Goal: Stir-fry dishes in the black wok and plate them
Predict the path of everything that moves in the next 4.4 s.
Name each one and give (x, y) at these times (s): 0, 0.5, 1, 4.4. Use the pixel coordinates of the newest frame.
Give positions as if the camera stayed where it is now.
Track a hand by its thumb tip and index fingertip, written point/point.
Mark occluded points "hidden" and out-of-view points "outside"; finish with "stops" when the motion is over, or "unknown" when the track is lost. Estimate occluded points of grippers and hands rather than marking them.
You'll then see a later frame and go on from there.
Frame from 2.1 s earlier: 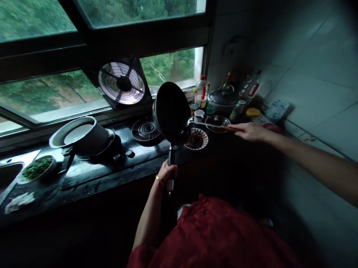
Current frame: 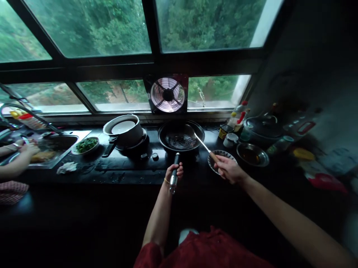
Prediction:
black wok: (181, 137) (176, 131) (180, 133) hidden
metal spatula with wooden handle: (205, 147) (185, 144) (184, 146) hidden
left hand: (178, 166)/(180, 165) (174, 159)/(177, 159) (173, 163)/(180, 166) outside
right hand: (216, 164)/(212, 156) (188, 154)/(190, 148) unknown

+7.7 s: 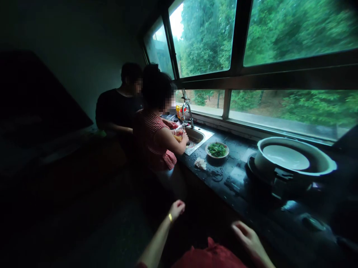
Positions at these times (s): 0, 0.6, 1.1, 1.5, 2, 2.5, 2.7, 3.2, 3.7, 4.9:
left hand: (191, 200)/(189, 203) (185, 205)/(185, 202) unknown
right hand: (225, 219)/(225, 223) (211, 199)/(211, 203) unknown

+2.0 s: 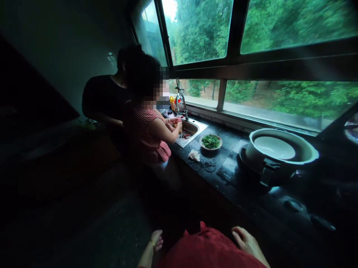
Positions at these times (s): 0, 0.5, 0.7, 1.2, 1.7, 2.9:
left hand: (162, 227)/(159, 235) (159, 233)/(158, 237) (161, 230)/(161, 232) (180, 208)/(181, 208) (189, 202)/(190, 202) (194, 210)/(195, 212)
right hand: (233, 232)/(232, 232) (235, 235)/(233, 235) (238, 236)/(235, 236) (270, 267)/(266, 267) outside outside

